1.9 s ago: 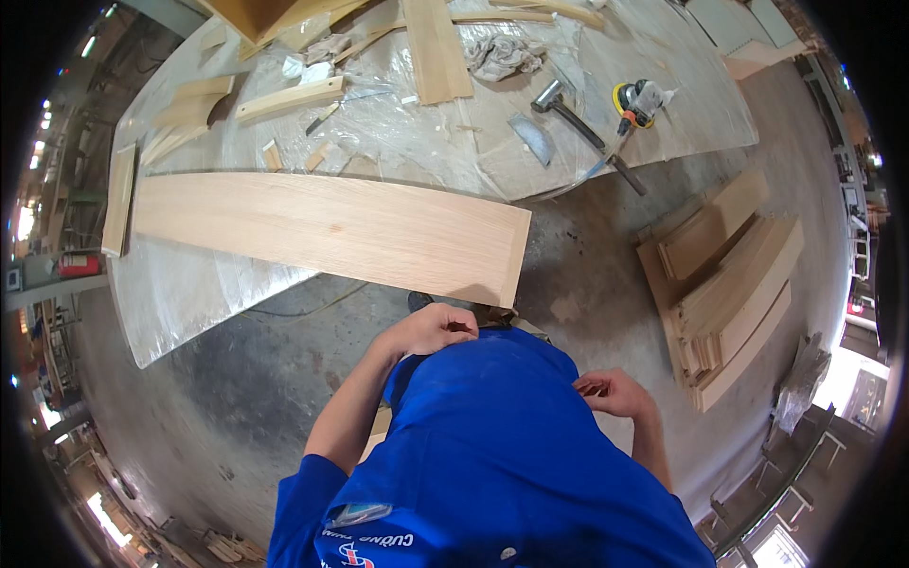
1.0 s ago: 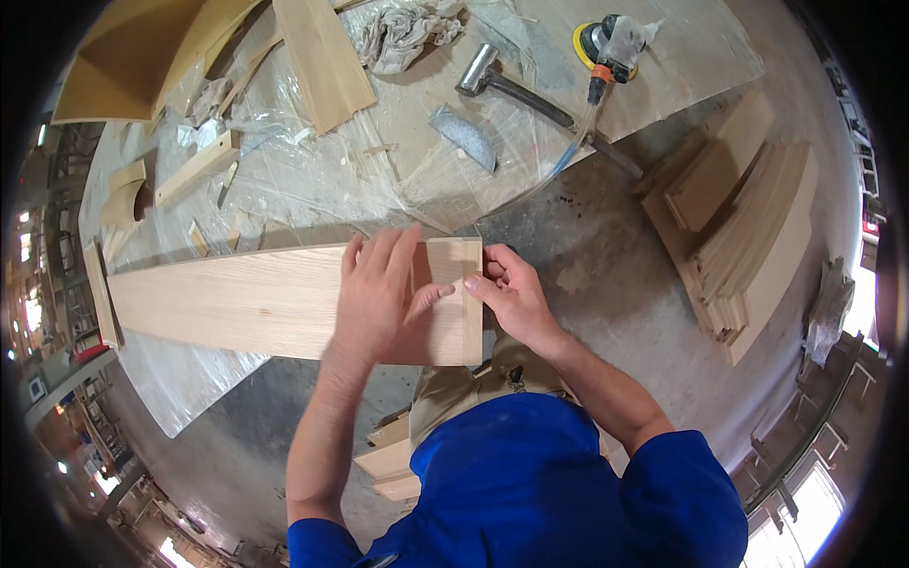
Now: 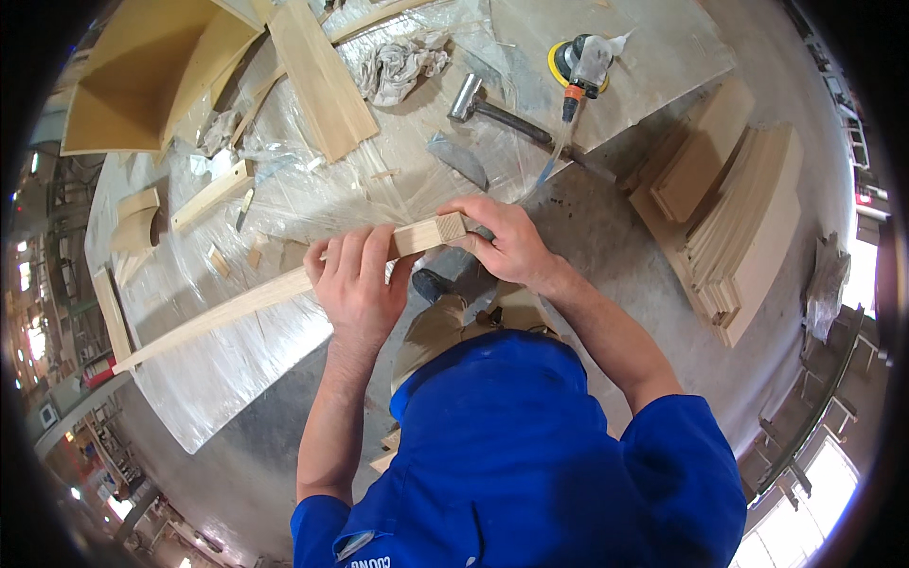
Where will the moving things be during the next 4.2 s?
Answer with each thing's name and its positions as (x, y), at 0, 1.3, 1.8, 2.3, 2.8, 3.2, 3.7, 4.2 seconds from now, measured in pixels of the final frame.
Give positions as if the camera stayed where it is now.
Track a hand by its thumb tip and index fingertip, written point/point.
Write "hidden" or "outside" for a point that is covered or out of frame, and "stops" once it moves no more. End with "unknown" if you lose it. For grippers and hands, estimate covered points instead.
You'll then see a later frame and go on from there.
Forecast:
small white glue bottle: (618, 44) (620, 41) (573, 168) (544, 241) (540, 243) (536, 239) stops
left hand: (419, 254)/(388, 231) (467, 243)/(421, 205) (448, 251)/(425, 211) (446, 257)/(423, 216) (445, 250)/(420, 220) (441, 255)/(422, 213) stops
right hand: (456, 241)/(446, 209) (610, 40)/(618, 45) (574, 189)/(568, 171) (553, 250)/(550, 237) (549, 252)/(551, 241) (543, 248)/(545, 238) stops

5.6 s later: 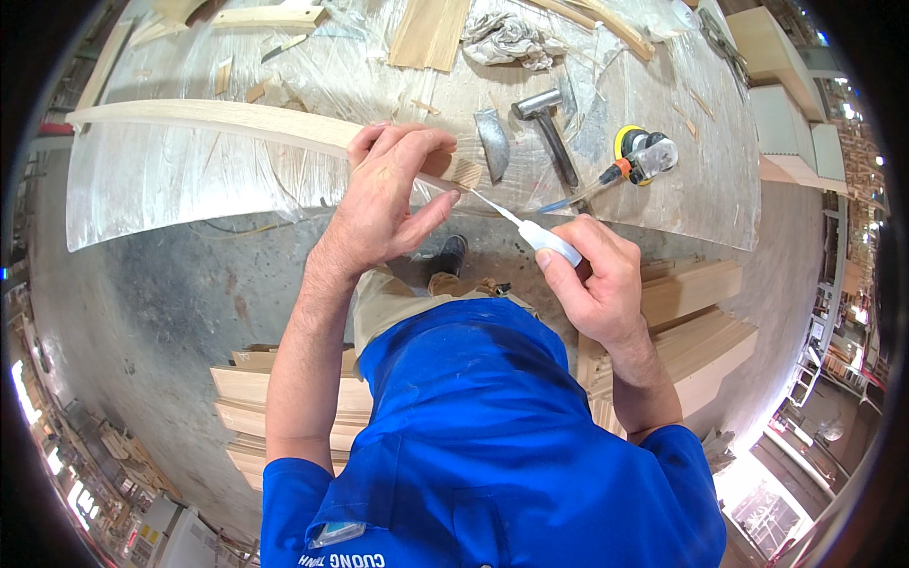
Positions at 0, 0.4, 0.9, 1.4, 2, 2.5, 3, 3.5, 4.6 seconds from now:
small white glue bottle: (547, 243) (549, 240) (698, 205) (585, 217) (673, 169) stops
folded gray-blue sandpaper: (491, 143) (491, 143) (491, 143) (491, 143) (491, 143) (491, 143) (512, 131) (473, 163) (474, 164)
left hand: (448, 198)/(451, 143) (444, 198)/(450, 143) (445, 193)/(450, 127) (455, 194)/(453, 145) (442, 193)/(441, 152) (446, 193)/(442, 150) (454, 190)/(417, 131) (466, 190)/(419, 133) (470, 187)/(413, 134)
right hand: (547, 254)/(554, 247) (546, 252)/(550, 241) (687, 212)/(687, 202) (576, 235)/(580, 218) (664, 169)/(671, 168) (677, 168)/(687, 166) (503, 143)/(516, 142) (470, 170)/(485, 174) (470, 169)/(478, 155)

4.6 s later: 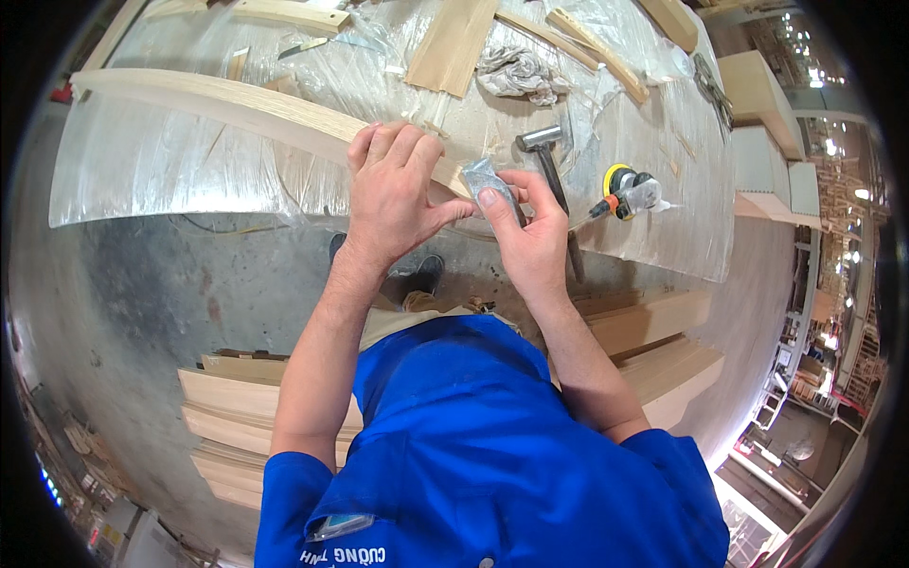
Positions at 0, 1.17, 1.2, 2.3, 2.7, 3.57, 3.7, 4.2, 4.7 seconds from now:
long light wooden board: (263, 109) (269, 100) (270, 99) (269, 100) (269, 98) (280, 101) stops
folded gray-blue sandpaper: (490, 187) (518, 180) (532, 177) (494, 180) (533, 196) (484, 163) (518, 184) (493, 177) (496, 175)
left hand: (482, 208)/(435, 151) (476, 194)/(442, 141) (476, 193)/(443, 140) (473, 189)/(441, 134) (472, 185)/(444, 133) stops
right hand: (485, 192)/(492, 179) (502, 189)/(510, 165) (513, 191)/(520, 169) (493, 182)/(491, 165) (533, 190)/(536, 167) (481, 174)/(483, 147) (512, 189)/(514, 165) (484, 181)/(487, 155) (485, 180)/(491, 153)

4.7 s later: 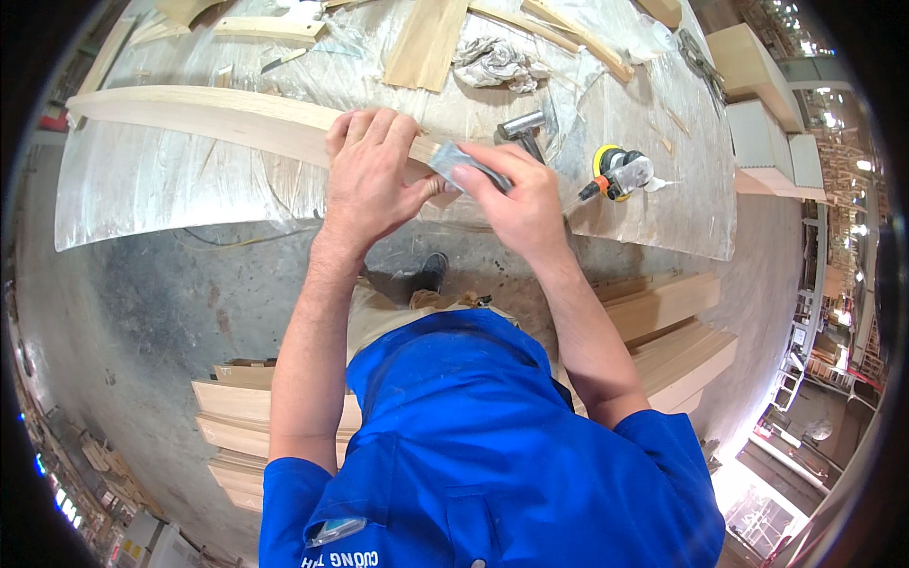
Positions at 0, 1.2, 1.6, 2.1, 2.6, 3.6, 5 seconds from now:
long light wooden board: (256, 119) (261, 119) (257, 121) (274, 123) (264, 117) (249, 124) (252, 127)
small white glue bottle: (656, 185) (656, 185) (656, 185) (656, 185) (680, 179) (529, 240) (533, 241)
folded gray-blue sandpaper: (464, 166) (569, 188) (660, 219) (637, 205) (643, 216) stops
left hand: (443, 182)/(413, 135) (457, 184)/(412, 133) (462, 191)/(414, 138) (449, 196)/(399, 147) (448, 195)/(407, 143) stops
right hand: (459, 173)/(464, 146) (569, 184)/(569, 167) (662, 223)/(664, 215) (636, 203)/(643, 194) (664, 176)/(668, 176) (525, 251)/(534, 248) (532, 250)/(541, 250)

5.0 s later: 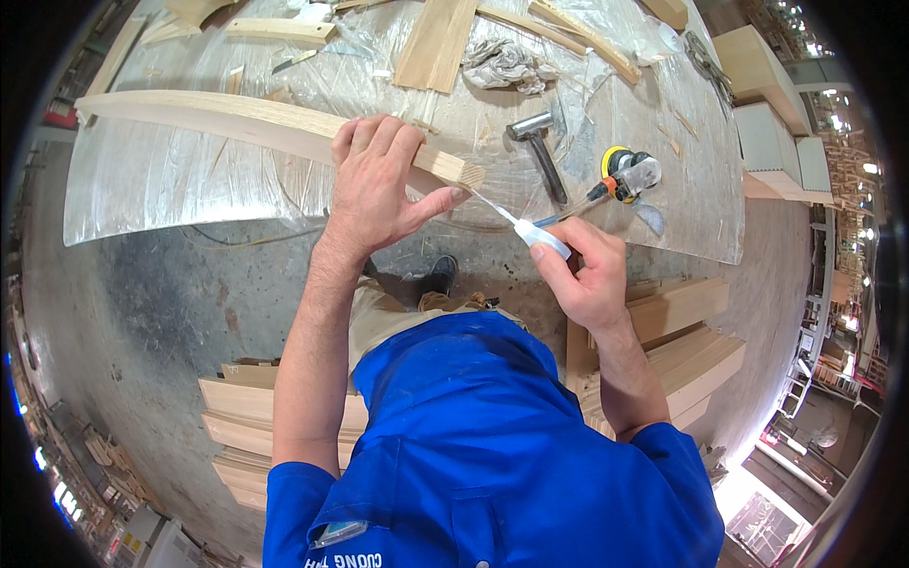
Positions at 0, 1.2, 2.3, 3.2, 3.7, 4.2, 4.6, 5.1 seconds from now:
long light wooden board: (263, 124) (265, 121) (266, 119) (295, 117) (316, 113) (308, 93) (234, 63) (197, 81)
small white glue bottle: (540, 237) (542, 237) (544, 234) (678, 216) (681, 230) (667, 200) (661, 193) (677, 196)
left hand: (459, 194)/(420, 144) (463, 197)/(420, 144) (457, 196)/(420, 142) (453, 194)/(419, 146) (453, 203)/(444, 158) (448, 189)/(440, 140) (409, 197)/(345, 99) (393, 215)/(314, 111)
right hand: (540, 248)/(548, 248) (542, 248)/(550, 249) (544, 245)/(551, 245) (675, 223)/(675, 215) (679, 235)/(682, 230) (664, 202)/(671, 202) (657, 194)/(666, 195) (698, 220)/(710, 212)

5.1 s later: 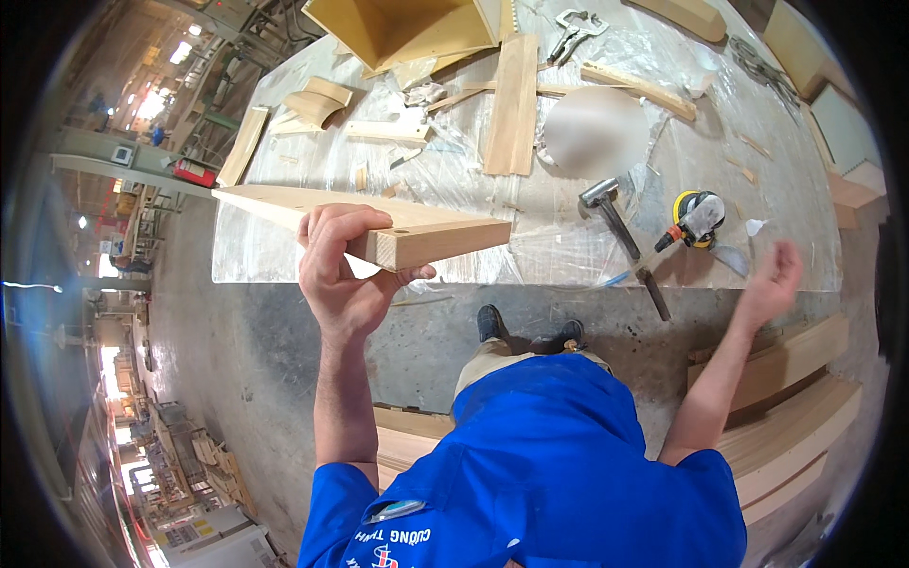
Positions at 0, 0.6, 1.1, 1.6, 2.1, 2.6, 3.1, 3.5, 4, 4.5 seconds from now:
long light wooden board: (327, 210) (310, 206) (317, 213) (339, 281) (340, 272) (360, 248) (433, 282) (460, 299) (464, 296) (379, 299)
left hand: (441, 275)/(387, 223) (423, 292)/(396, 199) (240, 174)/(258, 186) (205, 277)/(238, 281) (307, 312)/(342, 321) (345, 279)/(371, 270) (394, 276)/(416, 271) (402, 280)/(421, 295) (401, 281)/(423, 287) (290, 292)/(307, 255)
right hand: (768, 250)/(780, 238) (482, 276)/(490, 246) (536, 306)/(578, 263) (798, 228)/(812, 156) (397, 194)/(416, 88) (322, 334)/(310, 291) (385, 327)/(389, 305) (419, 338)/(426, 317) (428, 339)/(435, 317) (449, 338)/(444, 291)

